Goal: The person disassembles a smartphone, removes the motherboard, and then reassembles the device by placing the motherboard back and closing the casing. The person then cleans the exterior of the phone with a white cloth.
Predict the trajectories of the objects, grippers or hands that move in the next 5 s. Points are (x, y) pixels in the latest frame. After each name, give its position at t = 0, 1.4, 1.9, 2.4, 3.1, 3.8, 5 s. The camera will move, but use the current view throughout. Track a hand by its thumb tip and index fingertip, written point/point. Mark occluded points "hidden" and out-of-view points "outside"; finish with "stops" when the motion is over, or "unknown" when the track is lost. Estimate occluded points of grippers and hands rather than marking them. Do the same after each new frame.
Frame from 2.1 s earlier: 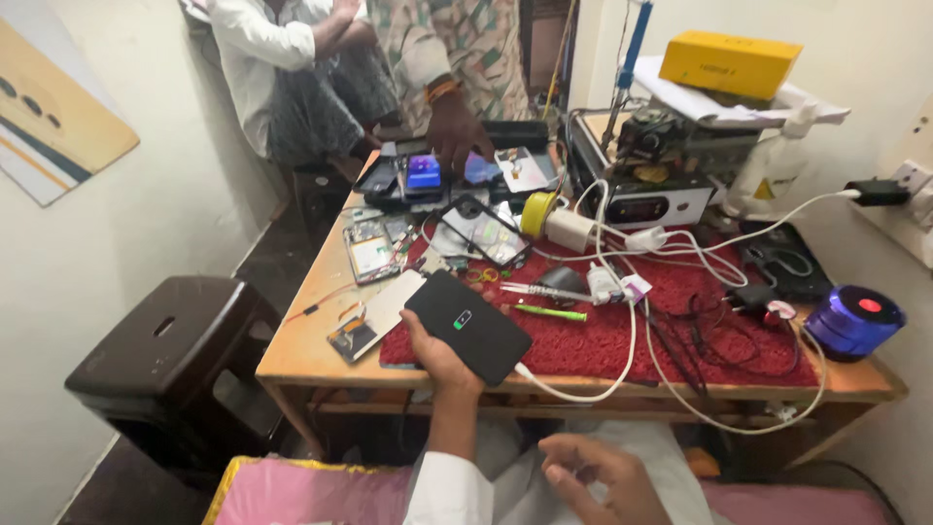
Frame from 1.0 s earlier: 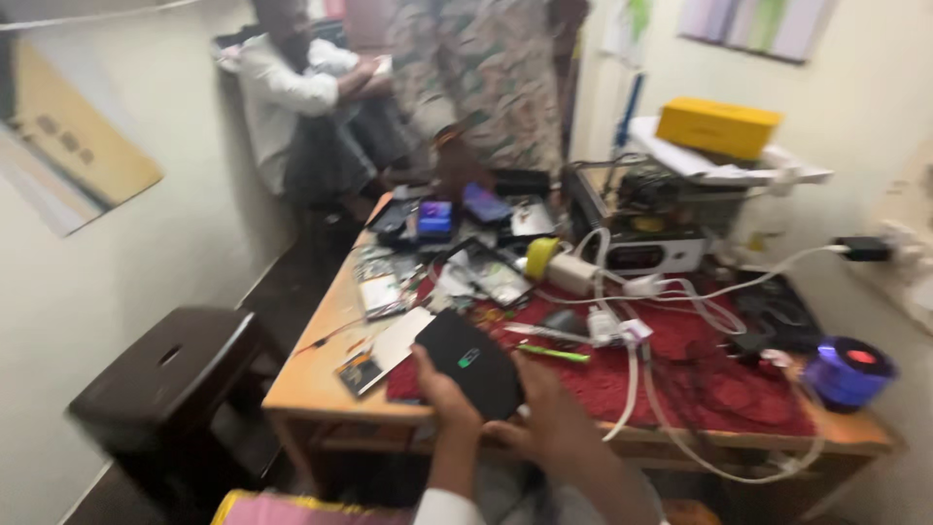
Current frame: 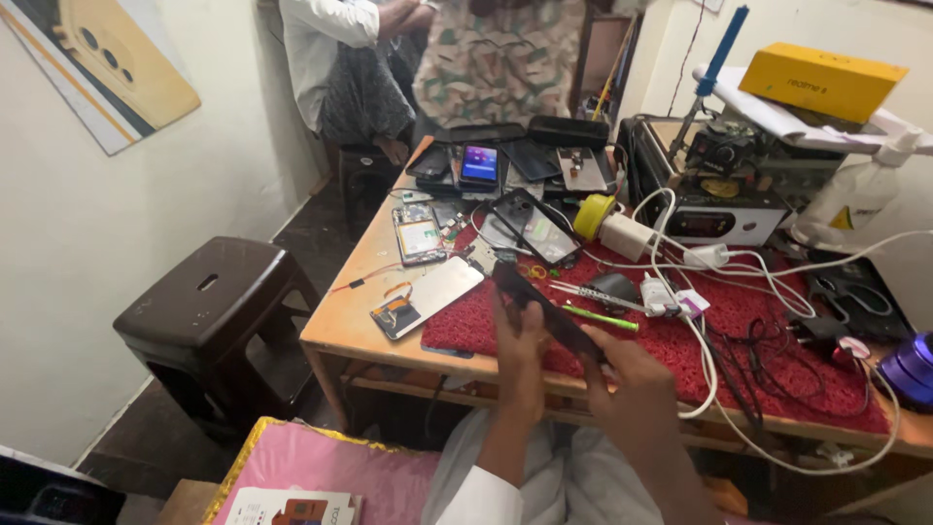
black smartphone: (548, 312) (561, 331) (551, 339) (547, 345) (530, 330) (531, 323) (539, 331)
black phone back cover: hidden (561, 331) (549, 336) (547, 342) (553, 319) (577, 308) (597, 309)
white charging cable: (711, 379) (675, 397) (653, 374) (651, 382) (642, 391) (643, 361) (649, 333)
left hand: (527, 305)/(508, 282) (537, 328)/(565, 314) (515, 327)/(562, 316) (502, 323)/(548, 307) (492, 324)/(536, 302) (489, 323)/(523, 299) (495, 333)/(530, 311)
right hand: (584, 357)/(588, 325) (587, 321)/(581, 294) (560, 279)/(537, 266) (554, 305)/(556, 267) (582, 360)/(569, 320) (613, 321)/(595, 313) (615, 380)/(611, 347)

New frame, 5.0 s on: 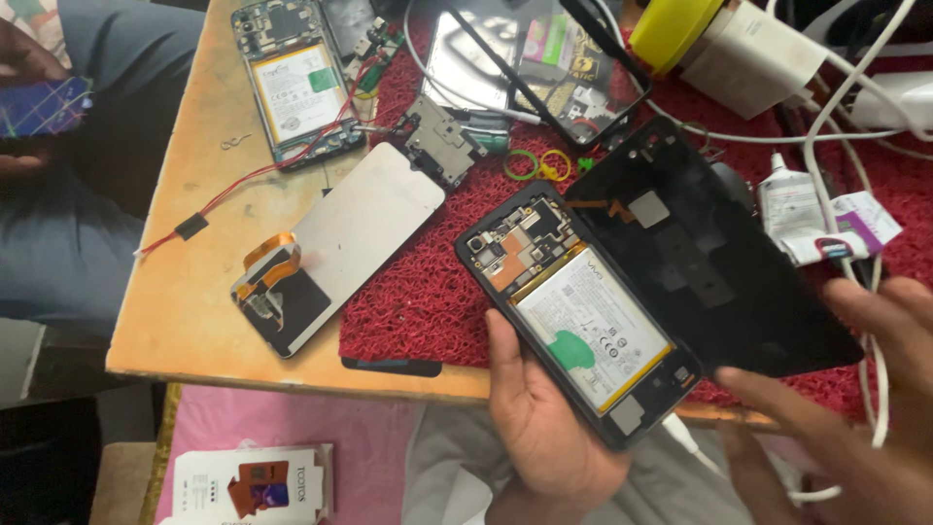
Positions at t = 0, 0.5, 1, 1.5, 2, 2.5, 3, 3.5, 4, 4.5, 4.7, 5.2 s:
black smartphone: (579, 314) (571, 313) (577, 320) (576, 328) (572, 326) (552, 369) (477, 426) (452, 431) (453, 421) (496, 408) (481, 411) (501, 397)
black phone back cover: (707, 251) (690, 257) (709, 259) (711, 252) (705, 249) (653, 279) (566, 327) (537, 333) (539, 327) (582, 315) (564, 314) (582, 289)
light green screwdriver: (707, 295) (707, 295) (707, 295) (707, 295) (707, 295) (707, 295) (707, 295) (659, 271) (860, 271) outside outside outside
white charging cable: (882, 401) (829, 266) (881, 382) (853, 282) (858, 294) (898, 339) (867, 381) (795, 471) (858, 388) (903, 402) (881, 362) (892, 346)
left hand: (488, 321)/(558, 258) (483, 325)/(573, 264) (489, 333)/(566, 266) (489, 341)/(565, 263) (488, 341)/(563, 266) (470, 391)/(528, 309) (374, 447)/(436, 354) (304, 480)/(356, 375) (337, 470)/(393, 366) (377, 447)/(437, 355) (397, 429)/(456, 343) (413, 424)/(471, 331)
right hand: (732, 421)/(741, 368) (693, 411)/(685, 380) (806, 395)/(846, 311) (805, 378)/(876, 283) (785, 387)/(848, 301) (755, 395)/(792, 311) (658, 464)/(673, 408) (728, 306)/(730, 270) unknown

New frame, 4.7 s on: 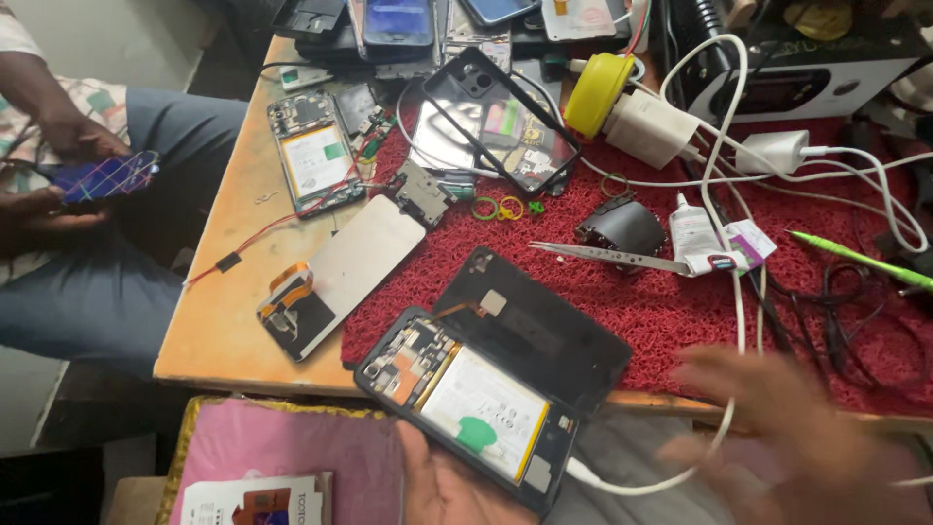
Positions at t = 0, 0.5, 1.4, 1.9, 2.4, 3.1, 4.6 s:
black smartphone: (466, 408) (481, 385) (512, 335) (500, 333) (507, 333) (513, 329) (523, 312)
black phone back cover: (532, 327) (542, 312) (547, 282) (547, 271) (542, 266) (548, 257) (579, 237)
grey metal motherboard plate: (418, 193) (418, 193) (418, 193) (418, 193) (418, 193) (418, 193) (416, 227)
white charging cable: (741, 335) (722, 306) (748, 360) (774, 357) stops
left hand: (397, 420)/(446, 354) (410, 407)/(457, 337) (451, 344)/(474, 294) (468, 350)/(411, 298) (475, 371)/(394, 263) (481, 371)/(402, 273) (444, 275)/(398, 170)
right hand: (672, 453)/(696, 367) (632, 345)/(639, 294) (576, 405)/(600, 333) (560, 419)/(583, 358) (607, 295)/(633, 253) (608, 288)/(611, 233) (660, 325)/(672, 273)

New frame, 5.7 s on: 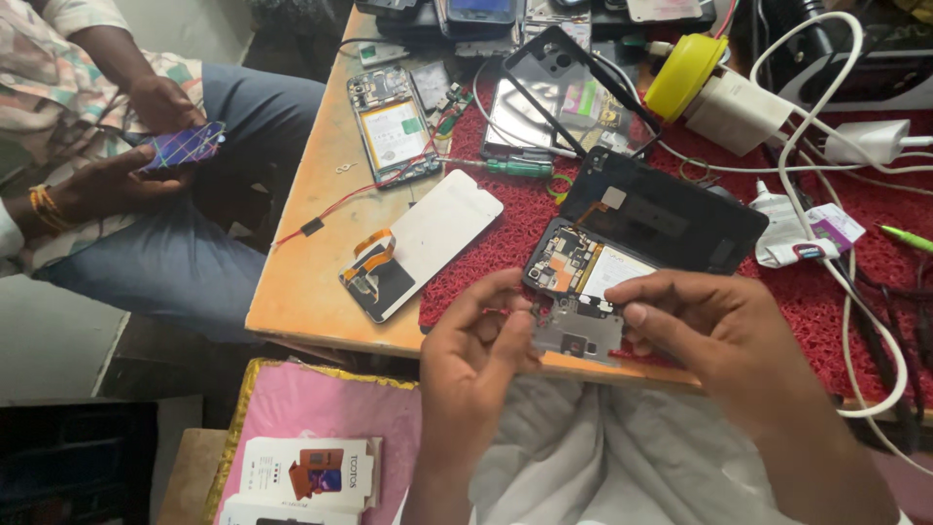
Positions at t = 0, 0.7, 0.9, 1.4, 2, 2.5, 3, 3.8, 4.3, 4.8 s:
black phone back cover: (663, 214) (663, 214) (663, 214) (663, 214) (663, 214) (663, 214) (663, 214) (667, 217) (646, 229) (653, 249)
grey metal motherboard plate: (577, 327) (554, 258) (556, 261) (552, 262) (554, 258) (565, 269) stops
left hand: (526, 326)/(522, 279) (542, 263)/(517, 260) (542, 261)/(519, 258) (537, 264)/(511, 262) (549, 292)/(525, 258) (533, 295)/(527, 279) (530, 294)/(527, 277) (524, 283)/(517, 259) (523, 278)/(516, 256) (520, 276)/(515, 254)
right hand: (635, 320)/(614, 302) (654, 303)/(646, 283) (653, 306)/(646, 287) (651, 307)/(647, 292) (646, 308)/(644, 291) (566, 315)/(595, 256) (564, 317)/(583, 268) (697, 233)/(725, 185) (696, 255)/(699, 230) (702, 278)/(713, 256)

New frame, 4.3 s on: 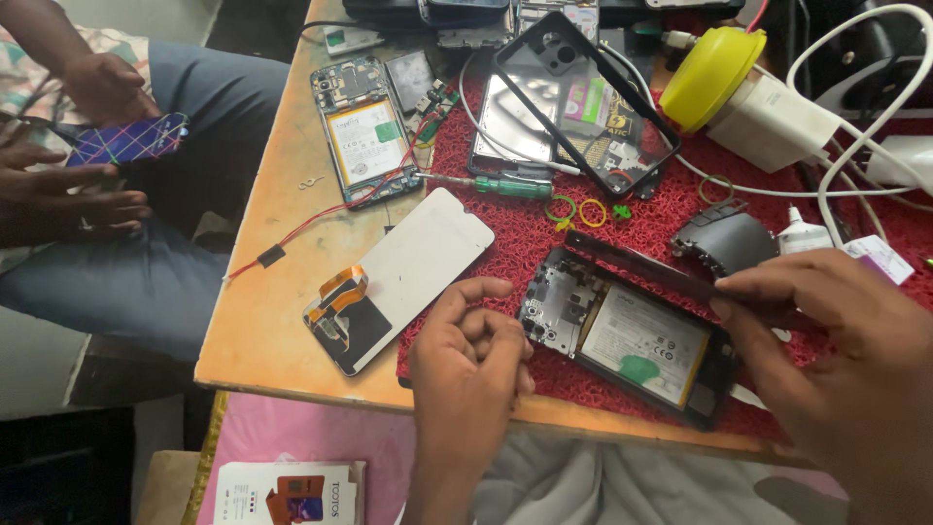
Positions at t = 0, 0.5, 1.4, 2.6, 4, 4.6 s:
black phone back cover: (663, 273) (670, 296) (659, 304) (657, 305) (691, 260) (685, 270)
grey metal motherboard plate: (554, 308) (554, 308) (554, 304) (553, 304) (448, 264) (407, 238)
left hand: (515, 321)/(506, 292) (511, 319)/(506, 290) (519, 321)/(515, 296) (560, 340)/(516, 292) (442, 280)/(418, 232) (466, 300)/(423, 259)
right hand: (722, 305)/(728, 277) (727, 331)/(742, 308) (716, 334)/(730, 312) (717, 330)/(731, 312) (728, 270)/(757, 220) (723, 420)/(747, 345)

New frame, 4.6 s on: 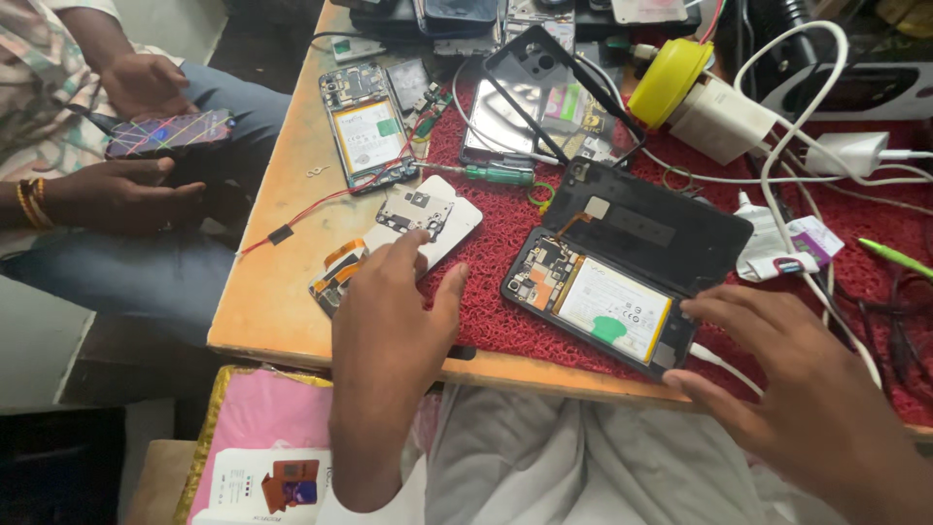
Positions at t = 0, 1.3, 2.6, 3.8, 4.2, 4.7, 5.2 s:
black smartphone: (598, 305) (608, 333) (633, 249) (626, 272) (626, 276) (556, 344) (550, 366)
black phone back cover: (647, 227) (647, 227) (669, 230) (649, 266) (641, 272) (575, 343) (557, 372)
white charging cable: (863, 354) (893, 412) outside stops
left hand: (459, 271)/(421, 238) (633, 426)/(520, 281) (570, 236)/(545, 172) (555, 239)/(551, 195) (549, 224)/(558, 204) (458, 284)/(490, 215) (460, 312)/(508, 234)
right hand: (683, 375)/(702, 310) (671, 412)/(686, 381) (729, 280)/(726, 259) (704, 322)/(722, 278) (686, 334)/(690, 296) (615, 430)/(633, 376) (589, 469)/(592, 389)

